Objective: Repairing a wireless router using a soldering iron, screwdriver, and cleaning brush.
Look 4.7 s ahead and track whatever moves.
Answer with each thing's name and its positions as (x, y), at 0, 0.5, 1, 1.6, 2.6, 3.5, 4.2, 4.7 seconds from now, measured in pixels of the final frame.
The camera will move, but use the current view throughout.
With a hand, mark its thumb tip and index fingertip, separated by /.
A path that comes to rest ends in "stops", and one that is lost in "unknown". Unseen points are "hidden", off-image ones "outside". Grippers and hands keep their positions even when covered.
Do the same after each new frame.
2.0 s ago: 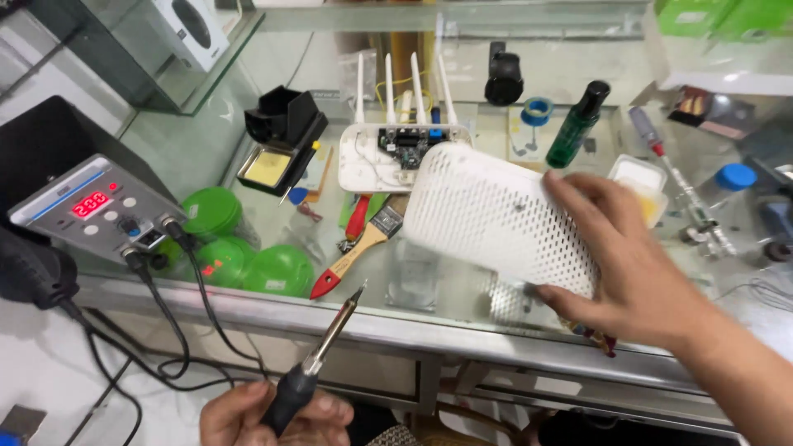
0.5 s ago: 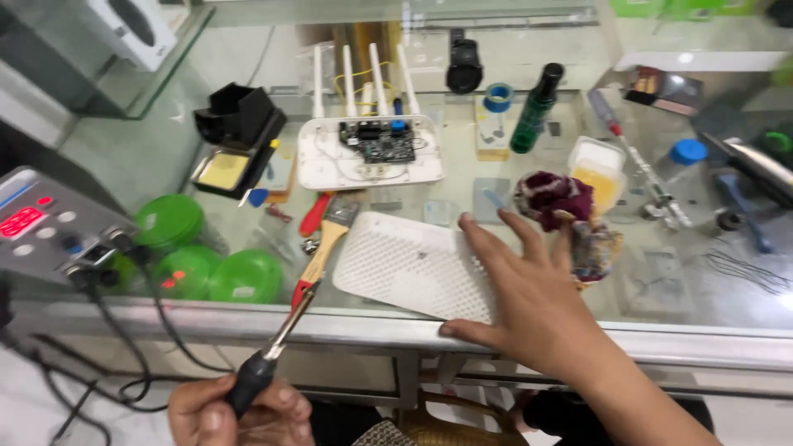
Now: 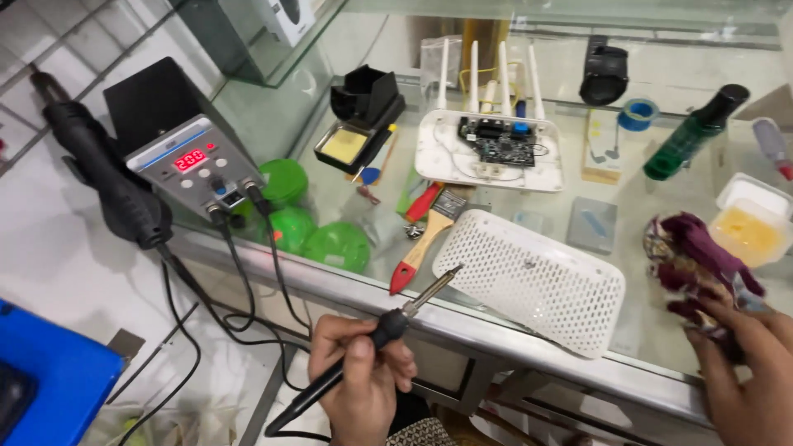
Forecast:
black-handled soldering iron: (389, 327) (321, 300) (271, 314) (279, 332) (270, 353) (241, 383) (311, 172) (330, 169)
black soldering iron stand with yellow sponge: (361, 119) (361, 119) (361, 119) (354, 108) (351, 107) (349, 100) (347, 107) (349, 100)
purple patterned cloth: (700, 275) (664, 263) stops
left hand: (359, 339)/(369, 333) (311, 334)/(315, 317) (271, 346)/(277, 333) (280, 369)/(277, 353) (261, 393)/(269, 375) (231, 428)/(243, 411) (323, 183)/(306, 172) (339, 186)/(331, 178)

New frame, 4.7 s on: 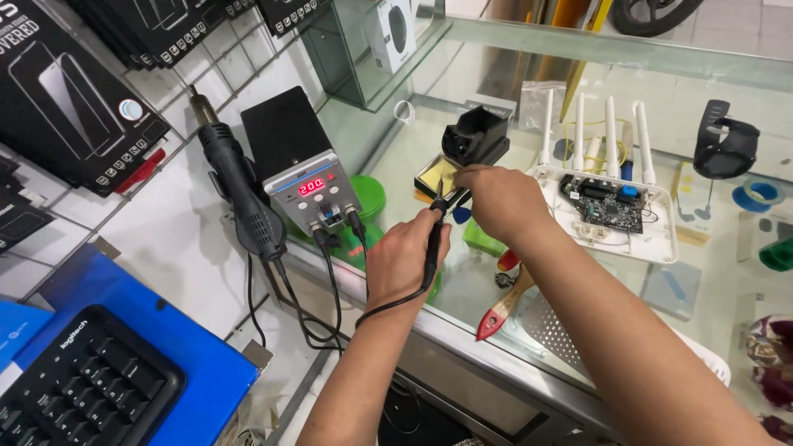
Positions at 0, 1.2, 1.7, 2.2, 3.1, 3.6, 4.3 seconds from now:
black-handled soldering iron: (437, 213) (448, 207) (453, 209) (444, 243) (430, 264) (414, 244) (393, 248)
black soldering iron stand with yellow sponge: (465, 150) (526, 148) (526, 148) (526, 148) (465, 196) (471, 198) (471, 199)
left hand: (445, 230)/(437, 221) (449, 235)/(450, 212) (439, 255)/(462, 230) (398, 299)/(456, 264) (403, 316)/(438, 288) (387, 245)/(397, 246) (366, 256)/(371, 253)

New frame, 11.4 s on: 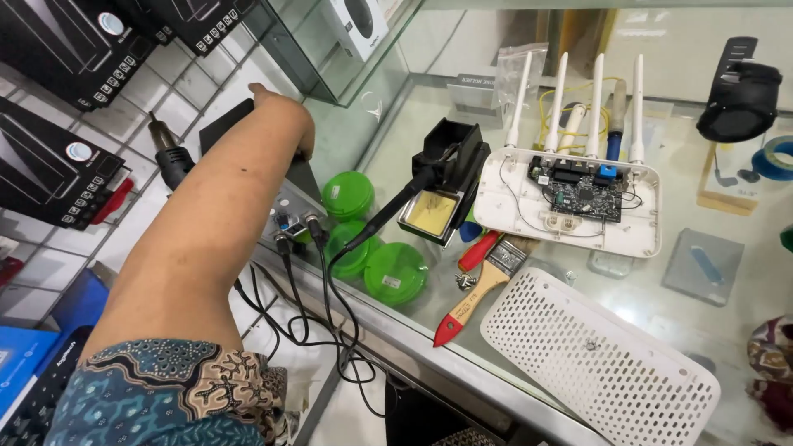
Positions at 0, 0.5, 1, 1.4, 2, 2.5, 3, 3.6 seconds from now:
white perforated router cover: (598, 359) (598, 359) (598, 359) (598, 359) (598, 359) (627, 380) (606, 362) (610, 359)
purple patterned cloth: (772, 372) (772, 372) (772, 372) outside outside (635, 375) (586, 387) (593, 364)

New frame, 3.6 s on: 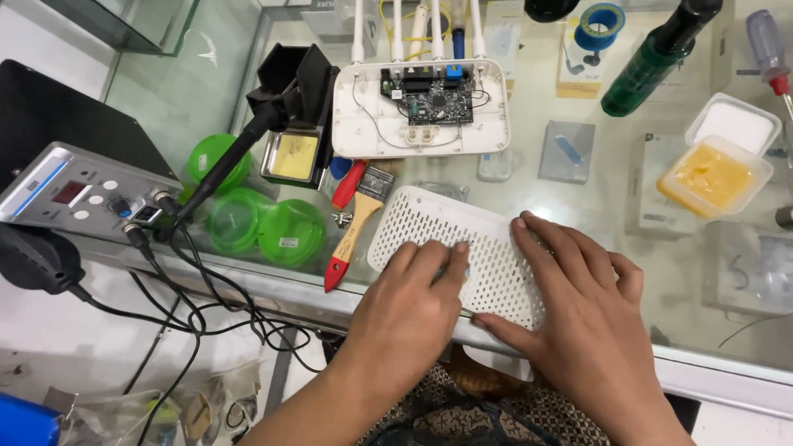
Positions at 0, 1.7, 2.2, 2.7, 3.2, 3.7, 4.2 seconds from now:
white perforated router cover: (468, 254) (628, 430) outside outside outside (587, 286) (597, 287)
purple patterned cloth: (454, 263) (523, 222) (517, 221) stops
black-handled screwdriver: outside outside outside outside outside (449, 333) (506, 365)
left hand: (449, 292)/(464, 244) (519, 282)/(508, 258) outside outside outside (404, 353)/(430, 322) (489, 392)/(504, 370)
right hand: (482, 324)/(520, 228) outside/(576, 388) unknown

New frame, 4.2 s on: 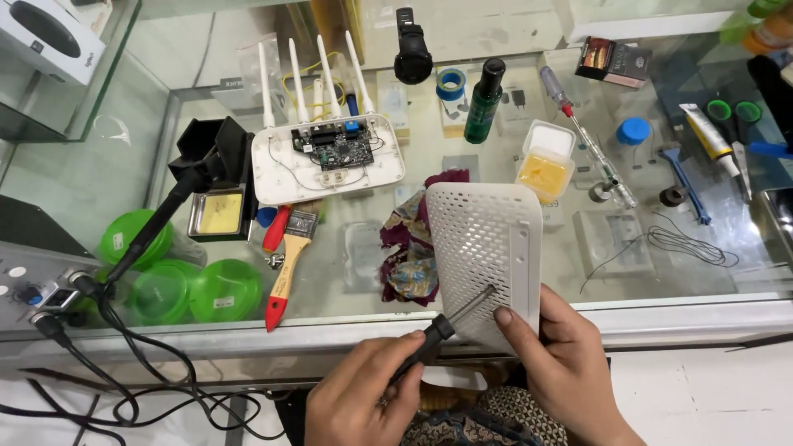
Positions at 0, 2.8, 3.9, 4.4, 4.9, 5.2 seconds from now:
white perforated router cover: (484, 266) (419, 340) (426, 303) (436, 299) (438, 290) (550, 207)
black-handled screwdriver: (428, 341) hidden (432, 367) (439, 351) (440, 369) (440, 379)
left hand: (415, 362)/(422, 338) (431, 372)/(432, 349) (429, 353)/(446, 319) (433, 365)/(443, 331) (445, 357)/(452, 327) (428, 400)/(443, 351)
right hand: (504, 313)/(492, 297) (485, 364)/(478, 353) (513, 329)/(493, 326) (516, 334)/(495, 338) (516, 323)/(497, 326) (574, 261)/(600, 269)

